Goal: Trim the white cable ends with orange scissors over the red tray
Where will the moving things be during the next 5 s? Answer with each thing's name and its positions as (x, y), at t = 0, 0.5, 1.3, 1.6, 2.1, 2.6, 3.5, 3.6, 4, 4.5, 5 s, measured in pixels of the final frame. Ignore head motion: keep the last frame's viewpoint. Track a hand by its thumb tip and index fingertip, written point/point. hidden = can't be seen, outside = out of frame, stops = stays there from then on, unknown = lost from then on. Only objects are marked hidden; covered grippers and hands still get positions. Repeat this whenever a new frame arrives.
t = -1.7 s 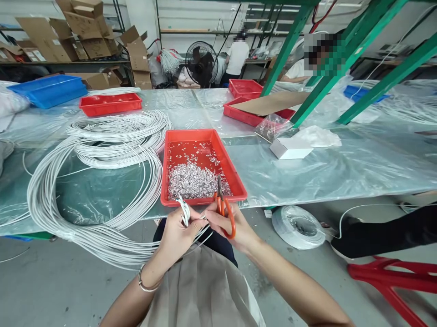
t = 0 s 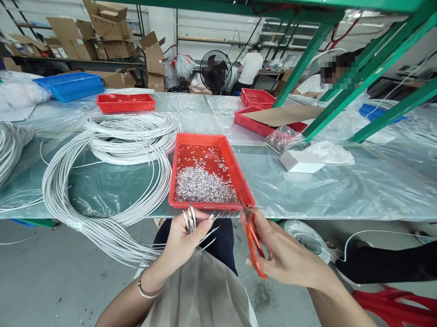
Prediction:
orange-handled scissors: (253, 238) (243, 243) (238, 241) (255, 213) (235, 242) (247, 220) (233, 210) (246, 215) (232, 241) (233, 241) (251, 210)
right hand: (244, 249)/(241, 228) (243, 247)/(241, 246) (235, 247)/(235, 242) (245, 216)/(243, 212) (232, 247)/(233, 239) (223, 221)/(220, 219) (226, 220)/(224, 205) (235, 231)/(232, 203) (234, 254)/(226, 227) (237, 253)/(228, 231) (234, 223)/(240, 202)

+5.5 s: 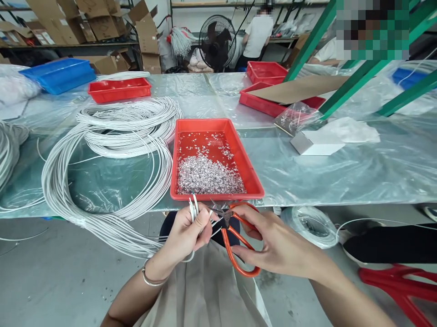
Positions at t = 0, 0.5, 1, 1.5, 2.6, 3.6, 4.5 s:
orange-handled scissors: (237, 233) (266, 209) (236, 237) (241, 242) (244, 245) (243, 259) (241, 207)
bundle of white cables: (195, 217) (195, 215) (196, 219) (197, 219) (188, 223) (187, 231) (208, 218)
left hand: (208, 210)/(216, 221) (211, 210)/(214, 223) (211, 213)/(217, 225) (214, 217)/(220, 227) (204, 215)/(209, 223) (201, 229)/(213, 235) (221, 229)/(217, 219)
right hand: (235, 245)/(230, 224) (246, 215)/(253, 194) (244, 260)/(230, 228) (246, 263)/(232, 233) (232, 261)/(220, 225) (242, 262)/(226, 244) (221, 218)/(226, 194)

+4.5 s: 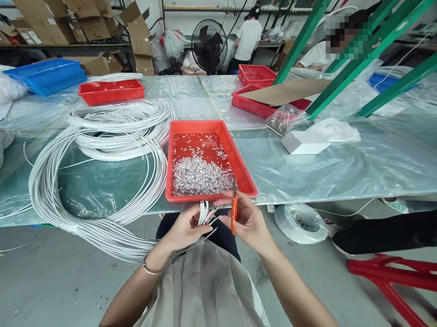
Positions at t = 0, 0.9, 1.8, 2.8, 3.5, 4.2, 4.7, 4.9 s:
orange-handled scissors: (234, 207) (246, 233) (265, 241) (242, 237) (240, 227) (221, 185) (226, 181) (231, 183)
bundle of white cables: (203, 219) (193, 215) (203, 226) (193, 214) (190, 209) (186, 202) (189, 196) (186, 195)
left hand: (216, 229)/(212, 220) (204, 214)/(205, 216) (219, 231)/(216, 234) (211, 215)/(216, 214) (207, 213)/(210, 225) (206, 203)/(207, 208) (206, 195)/(206, 206) (202, 194)/(205, 204)
right hand: (215, 218)/(220, 195) (234, 233)/(236, 218) (261, 237)/(253, 232) (241, 246)/(228, 224) (240, 230)/(223, 221) (209, 189)/(211, 202) (206, 188)/(206, 198) (210, 180)/(213, 188)

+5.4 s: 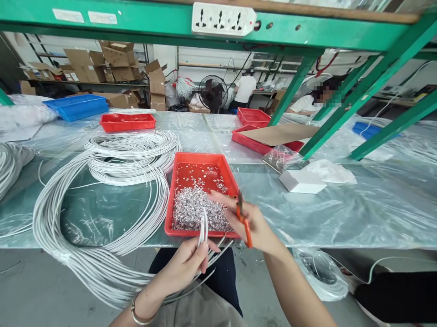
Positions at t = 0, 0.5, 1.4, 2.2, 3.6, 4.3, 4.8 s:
orange-handled scissors: (243, 219) (246, 243) (248, 278) (239, 273) (240, 250) (235, 248) (242, 249)
bundle of white cables: (203, 239) (188, 252) (187, 262) (189, 262) (192, 248) (188, 248) (188, 251)
left hand: (208, 242)/(217, 251) (205, 241)/(206, 240) (207, 254)/(211, 255) (202, 260)/(199, 275) (205, 248)/(204, 256) (202, 245)/(202, 250) (207, 246)/(204, 251)
right hand: (222, 212)/(210, 209) (243, 262)/(228, 235) (254, 299)/(231, 276) (241, 280)/(223, 262) (210, 244)/(215, 249) (204, 240)/(209, 240) (209, 243)/(215, 249)

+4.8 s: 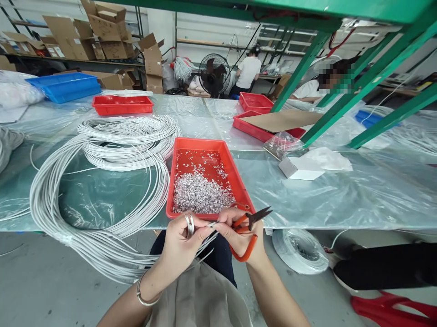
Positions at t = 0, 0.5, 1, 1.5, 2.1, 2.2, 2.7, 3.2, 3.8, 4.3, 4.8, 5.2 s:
orange-handled scissors: (247, 229) (242, 212) (232, 245) (238, 233) (233, 224) (233, 225) (232, 227) (241, 208) (228, 242) (228, 243) (231, 240) (234, 242)
bundle of white cables: (192, 231) (188, 224) (189, 227) (190, 227) (194, 227) (193, 227) (188, 231) (182, 223) (185, 226) stops
left hand: (211, 227)/(207, 231) (201, 219)/(202, 226) (204, 221)/(205, 227) (203, 223)/(204, 228) (209, 225)/(207, 229) (208, 226)/(206, 229) (203, 224)/(202, 228) (197, 214)/(195, 222) (202, 219)/(201, 223) (198, 218)/(197, 222) (204, 225)/(200, 230) (206, 226)/(203, 229)
right hand: (213, 223)/(219, 229) (234, 220)/(232, 204) (237, 263)/(224, 240) (217, 232)/(218, 224) (208, 224)/(214, 224) (207, 224)/(213, 225) (206, 221)/(211, 226) (231, 216)/(232, 200) (229, 251)/(217, 226) (228, 251)/(215, 227) (233, 245)/(218, 226) (233, 255)/(222, 229)

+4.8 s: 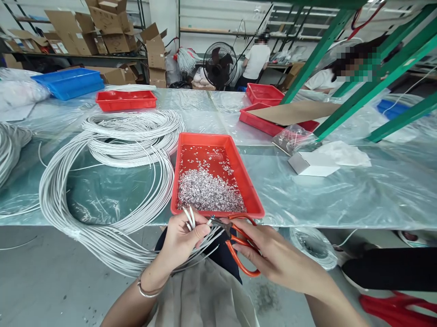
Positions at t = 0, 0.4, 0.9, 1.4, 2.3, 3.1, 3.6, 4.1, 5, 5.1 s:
orange-handled scissors: (238, 240) (241, 241) (236, 243) (235, 247) (243, 214) (259, 270) (263, 275) (262, 269) (251, 260) (251, 261)
bundle of white cables: (192, 224) (191, 226) (188, 224) (193, 225) (196, 225) (196, 246) (199, 249) (198, 246) (204, 238) (205, 238)
left hand: (210, 225)/(206, 229) (212, 225)/(208, 228) (207, 219)/(203, 225) (211, 227)/(210, 230) (213, 223)/(215, 227) (209, 248)/(215, 245) (213, 253)/(218, 250) (210, 249)/(217, 248) (218, 242)/(213, 240) (220, 243)/(215, 242)
right hand: (240, 245)/(224, 225) (240, 254)/(228, 228) (241, 257)/(226, 219) (237, 258)/(225, 230) (230, 220)/(232, 193) (253, 282)/(235, 244) (261, 282)/(245, 260) (259, 276)/(243, 255) stops

